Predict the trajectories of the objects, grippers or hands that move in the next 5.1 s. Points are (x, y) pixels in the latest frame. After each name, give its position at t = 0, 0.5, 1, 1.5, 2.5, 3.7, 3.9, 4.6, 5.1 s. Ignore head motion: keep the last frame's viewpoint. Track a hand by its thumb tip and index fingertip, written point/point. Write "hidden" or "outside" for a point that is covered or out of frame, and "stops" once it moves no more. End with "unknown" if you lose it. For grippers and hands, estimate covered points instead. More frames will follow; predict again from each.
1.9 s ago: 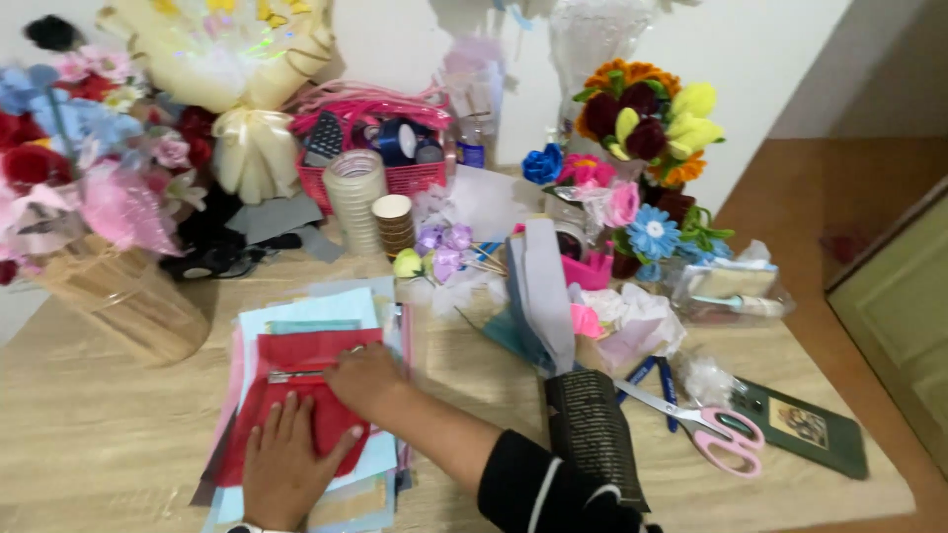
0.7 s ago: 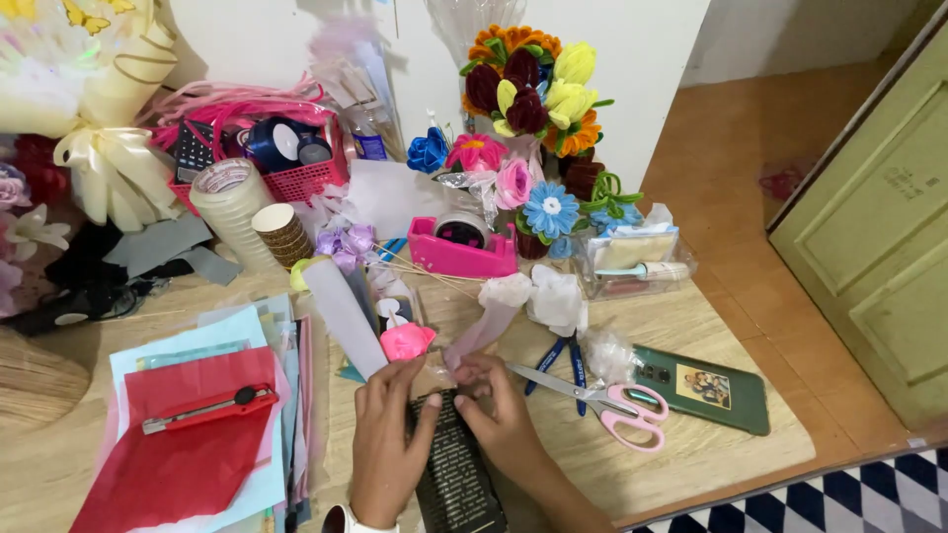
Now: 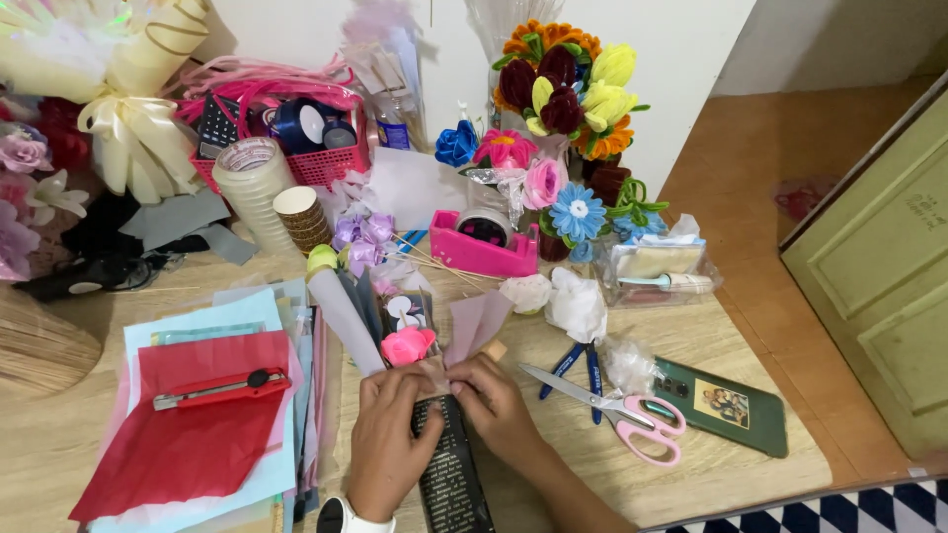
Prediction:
light green paper sheet with peach back: (496, 349) (497, 350) (496, 345) (479, 355) (454, 328) (412, 365) (413, 365) (428, 363) (434, 357)
black wrapper with gold lettering: (450, 471) (452, 475) (454, 475) (454, 481) (466, 472) (470, 461) (470, 460) (476, 465) (482, 469)
small bouquet with pastel paper and cardboard base: (412, 341) (418, 343) (436, 339) (434, 335) (438, 322) (429, 335) (429, 330) (434, 332) (439, 325)
left hand: (436, 407)/(434, 394) (440, 396)/(437, 394) (422, 396)/(432, 400) (435, 418)/(428, 380) (420, 418)/(425, 412) (438, 417)/(423, 401) (433, 416)/(419, 407) (443, 410)/(434, 394) (450, 410)/(444, 386)
right hand: (454, 385)/(445, 378) (451, 392)/(441, 386) (465, 398)/(455, 403) (466, 406)/(453, 402) (437, 375)/(434, 373) (441, 371)/(439, 357) (451, 368)/(449, 368) (446, 369)/(458, 374) (451, 362)/(474, 376)

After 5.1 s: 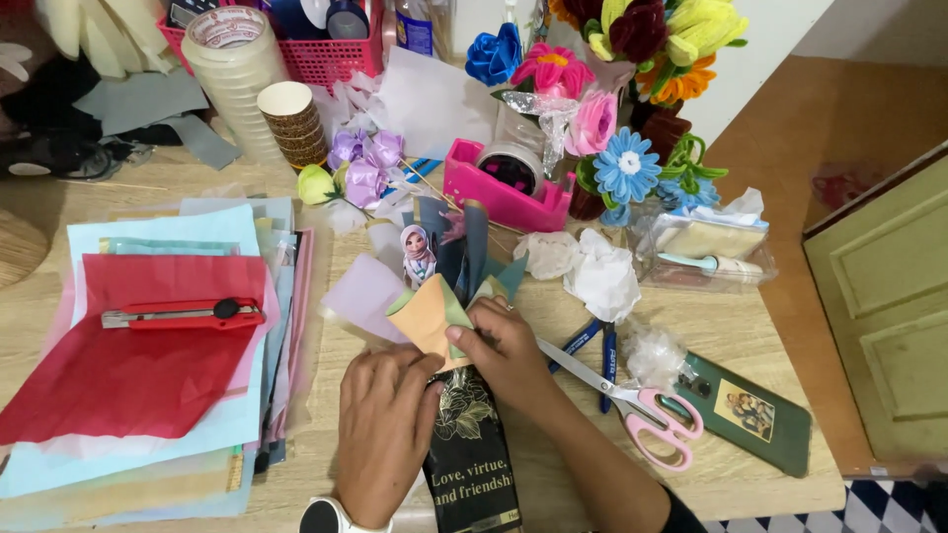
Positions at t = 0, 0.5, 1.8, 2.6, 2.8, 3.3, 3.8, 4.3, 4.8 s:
light green paper sheet with peach back: (431, 320) (421, 318) (464, 319) (464, 318) (463, 315) (457, 316) (464, 309) (475, 303) (474, 304)
left hand: (443, 387)/(439, 357) (433, 386)/(435, 348) (439, 384)/(437, 352) (435, 393)/(445, 365) (432, 395)/(444, 382) (436, 391)/(448, 381) (462, 385)/(461, 365) (453, 386)/(461, 367) (449, 391)/(464, 379)
right hand: (450, 329)/(475, 349) (460, 329)/(463, 314) (458, 325)/(450, 303) (461, 318)/(450, 308) (461, 316)/(452, 304) (467, 319)/(471, 326) (476, 314)/(461, 291) (480, 330)/(477, 301) (471, 321)/(464, 314)

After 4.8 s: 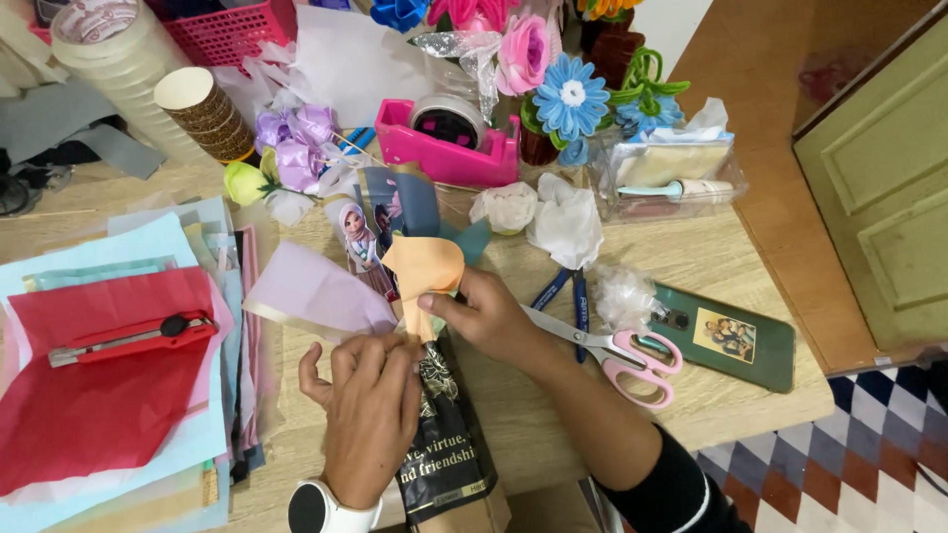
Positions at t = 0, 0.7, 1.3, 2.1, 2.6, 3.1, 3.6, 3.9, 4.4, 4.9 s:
red utility knife: (133, 342) (133, 342) (133, 342) (133, 342) (133, 342) hidden hidden hidden (23, 320) (131, 326)
light green paper sheet with peach back: (424, 278) (433, 286) (490, 272) (199, 458) (229, 421) outside outside outside outside (15, 406)
black wrapper with gold lettering: (443, 429) (441, 436) (429, 449) (402, 429) stops
small bouquet with pastel paper and cardboard base: (385, 249) (384, 272) (397, 277) (409, 292) stops
left hand: (411, 372)/(424, 358) (423, 372)/(416, 355) (412, 382)/(390, 344) (336, 438)/(344, 396) (207, 421)/(204, 411) outside (38, 430)/(15, 396) (87, 424)/(90, 393) (129, 425)/(79, 397) (149, 447)/(119, 400)
right hand: (421, 298)/(416, 290) (422, 310)/(412, 293) (464, 282)/(467, 259) (320, 426)/(330, 410) (373, 337)/(406, 359) (118, 325)/(114, 301) (129, 332)/(142, 335) (164, 361)/(159, 337) (72, 354)/(9, 329) (173, 332)/(133, 327)

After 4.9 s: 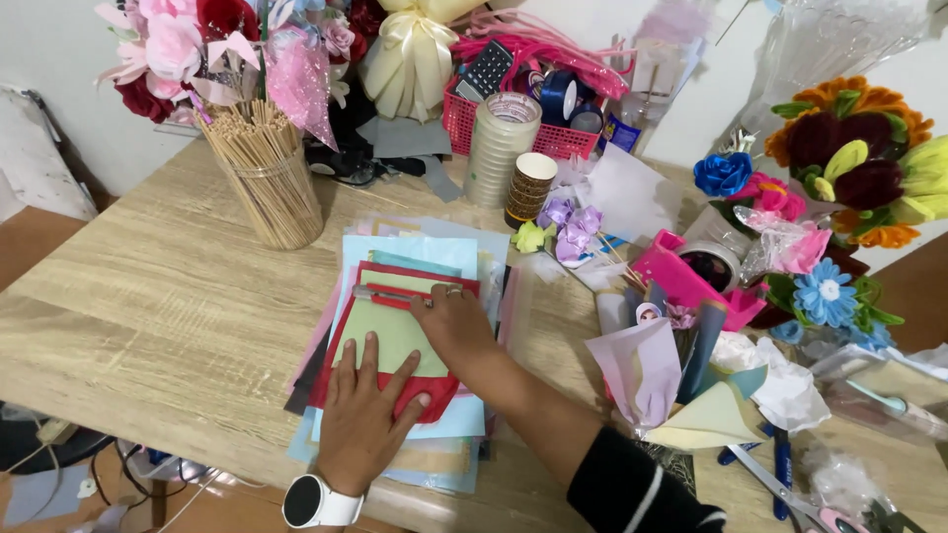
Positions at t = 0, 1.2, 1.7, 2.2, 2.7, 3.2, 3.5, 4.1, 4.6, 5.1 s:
red utility knife: (412, 301) (423, 315) (442, 320) (441, 320) (434, 306) (420, 328) (426, 363) (442, 451) (433, 326) (447, 321)
left hand: (427, 399)/(415, 352) (350, 291)/(331, 283) (404, 312)/(365, 277) (451, 372)/(439, 351) (444, 386)/(438, 367) (447, 383)/(439, 355) (445, 311)/(438, 311) (439, 351)/(438, 316) (438, 369)/(409, 338) (453, 360)/(403, 304)
right hand: (441, 319)/(428, 303) (449, 332)/(433, 321) (482, 323)/(503, 290) (465, 338)/(452, 328) (460, 317)/(446, 311) (453, 355)/(433, 339) (444, 351)/(442, 357) (485, 449)/(464, 449) (438, 363)/(441, 331) (604, 456)/(572, 416)

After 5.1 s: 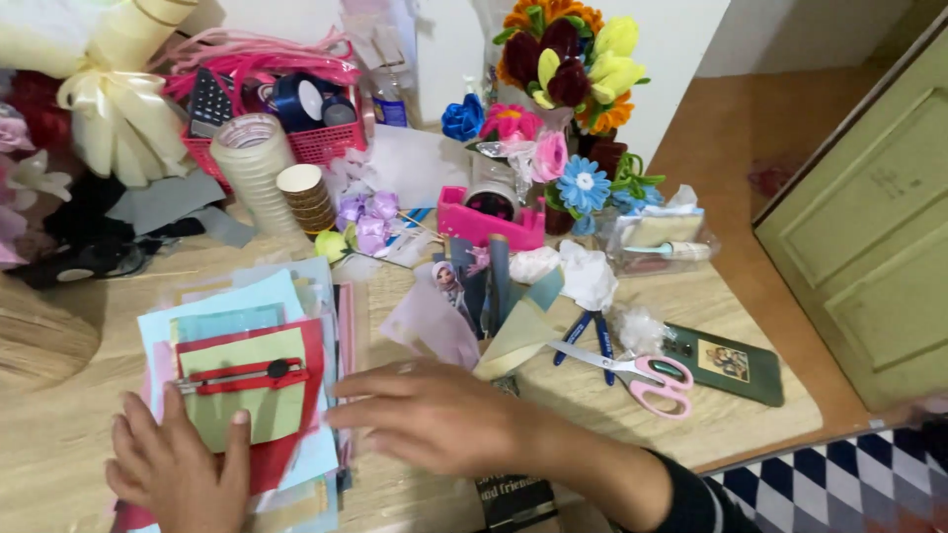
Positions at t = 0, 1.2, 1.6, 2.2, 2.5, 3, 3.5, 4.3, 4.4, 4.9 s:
black wrapper with gold lettering: (512, 477) (503, 450) (502, 452) (512, 453) (512, 456) (511, 455) (515, 445) (493, 450) stops
small bouquet with pastel paper and cardboard base: (474, 318) (477, 316) (473, 316) (478, 313) (477, 313) (483, 309) (473, 320) (485, 316) (482, 315) (495, 303)
left hand: (242, 415)/(168, 386) (446, 396)/(430, 393) (438, 384)/(441, 384) (488, 399)/(483, 379) (486, 411)/(479, 382) (486, 416)/(480, 391) (484, 408)/(469, 395) (504, 431)/(451, 379) (501, 429)/(447, 379) (490, 433)/(456, 381)
right hand: (375, 439)/(330, 420) (484, 384)/(471, 375) (478, 386)/(476, 386) (494, 378)/(483, 375) (491, 373)/(488, 384) (491, 358)/(490, 368) (524, 372)/(506, 361) (504, 361)/(504, 370) (502, 364)/(498, 367) (507, 380)/(517, 340)

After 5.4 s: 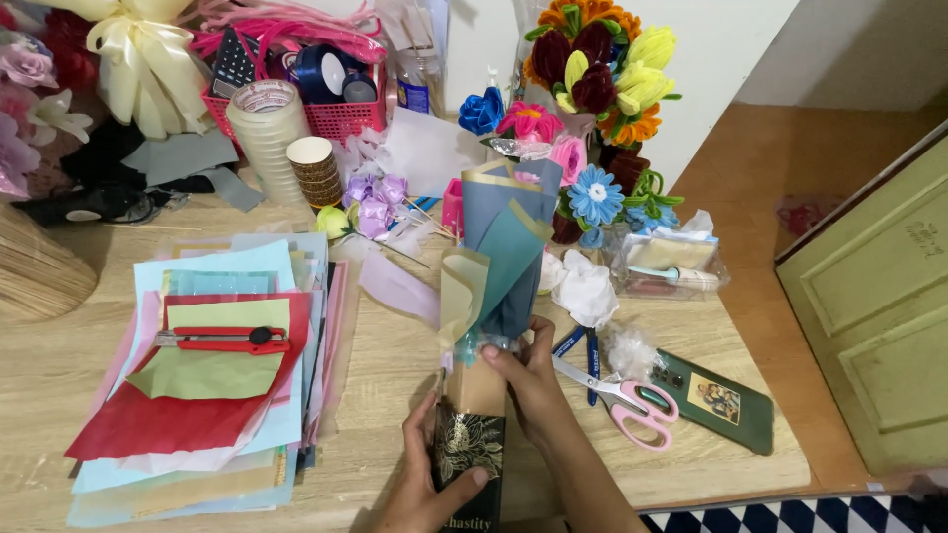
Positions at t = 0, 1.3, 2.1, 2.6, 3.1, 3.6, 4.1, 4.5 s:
black wrapper with gold lettering: (468, 477) (425, 419) (449, 415) (443, 418) (441, 437) (451, 444) (461, 462) (461, 469)
small bouquet with pastel paper and cardboard base: (484, 289) (386, 297) (360, 305) stops
left hand: (483, 468)/(433, 390) (387, 383)/(419, 356) (450, 416)/(419, 356) (464, 427)/(422, 356) (395, 397)/(402, 366) (411, 406)/(416, 374) (441, 406)/(440, 395) (447, 415)/(436, 400)
right hand: (488, 347)/(514, 323) (473, 436)/(468, 343) (465, 406)/(481, 343) (469, 450)/(447, 369) (480, 412)/(455, 399) (479, 407)/(481, 400) (469, 406)/(477, 414) (471, 404)/(483, 419)

